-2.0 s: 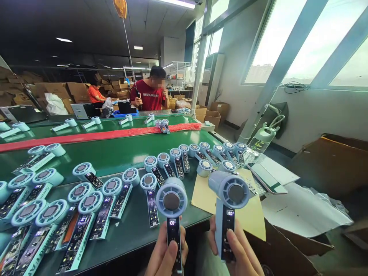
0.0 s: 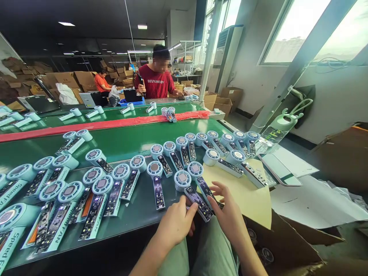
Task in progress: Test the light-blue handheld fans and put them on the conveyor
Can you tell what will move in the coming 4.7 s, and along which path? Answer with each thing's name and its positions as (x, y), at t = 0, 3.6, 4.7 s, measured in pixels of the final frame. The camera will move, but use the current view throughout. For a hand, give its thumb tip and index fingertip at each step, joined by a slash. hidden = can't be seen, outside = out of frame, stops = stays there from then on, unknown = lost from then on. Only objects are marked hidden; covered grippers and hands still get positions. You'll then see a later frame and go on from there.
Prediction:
light-blue handheld fan: (191, 194) (188, 215) (192, 219)
light-blue handheld fan: (202, 184) hidden (217, 218)
left hand: (198, 203)/(194, 212) (188, 221)/(188, 221) (194, 221)/(194, 226)

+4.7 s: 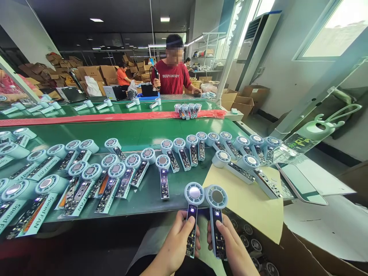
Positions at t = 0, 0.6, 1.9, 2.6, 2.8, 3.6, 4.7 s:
light-blue handheld fan: (193, 213) (203, 187) (208, 183) stops
light-blue handheld fan: (217, 216) (220, 180) (222, 174) (220, 177) stops
light-blue handheld fan: (164, 175) (164, 175) (164, 175) (167, 186) (176, 197) (176, 192) (171, 183)
light-blue handheld fan: (143, 166) (143, 166) (143, 166) (144, 180) (148, 201) (148, 212) (146, 208)
left hand: (194, 215)/(194, 219) (206, 185)/(209, 190) (203, 190)/(198, 197) (139, 194)/(138, 190) (141, 219)/(140, 206) (147, 227)/(149, 218) (146, 220)/(147, 213)
right hand: (216, 218)/(212, 224) (220, 181)/(219, 189) (217, 177)/(216, 173) (165, 194)/(171, 193) (175, 204)/(177, 205) (176, 216)/(182, 194) (174, 182)/(174, 181)

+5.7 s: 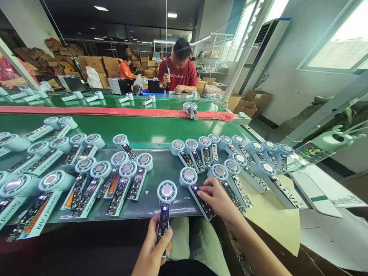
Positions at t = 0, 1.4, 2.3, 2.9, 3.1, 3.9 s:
light-blue handheld fan: (195, 190) (214, 193) stops
light-blue handheld fan: (165, 210) (137, 218) (135, 219) (153, 220) (156, 220) (160, 221)
light-blue handheld fan: (140, 175) (140, 175) (171, 207) (180, 215) (184, 214) (188, 218)
left hand: (170, 225)/(163, 214) (140, 234)/(139, 218) (137, 235)/(144, 222) (153, 228)/(156, 220) (155, 228)/(157, 221) (161, 230)/(160, 222)
right hand: (198, 190)/(206, 186) (190, 197)/(198, 183) (171, 211)/(172, 213) (179, 223)/(180, 217) (185, 224)/(184, 218) (190, 228)/(187, 221)

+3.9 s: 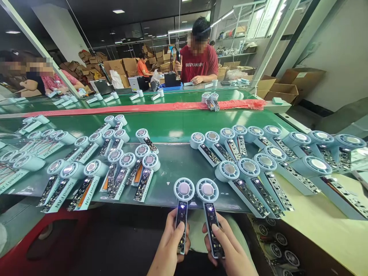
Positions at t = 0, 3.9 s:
light-blue handheld fan: (182, 209) (187, 195)
light-blue handheld fan: (210, 210) (225, 191)
left hand: (184, 217)/(182, 210) (181, 202)/(189, 196)
right hand: (214, 220)/(209, 213) (225, 199)/(213, 202)

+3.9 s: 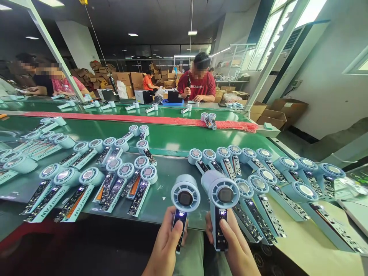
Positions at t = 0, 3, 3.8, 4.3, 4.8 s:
light-blue handheld fan: (182, 212) (192, 119) stops
light-blue handheld fan: (222, 210) (198, 119) stops
light-blue handheld fan: (128, 136) (128, 136) (151, 110) (167, 208) (175, 226)
light-blue handheld fan: (143, 136) (143, 136) (170, 126) (183, 169) (201, 227)
left hand: (180, 218)/(186, 213) (135, 130)/(136, 134) (155, 118)/(157, 123) (162, 220)/(165, 212) (171, 235)/(172, 225)
right hand: (222, 219)/(210, 222) (174, 126)/(177, 128) (173, 134)/(172, 136) unknown

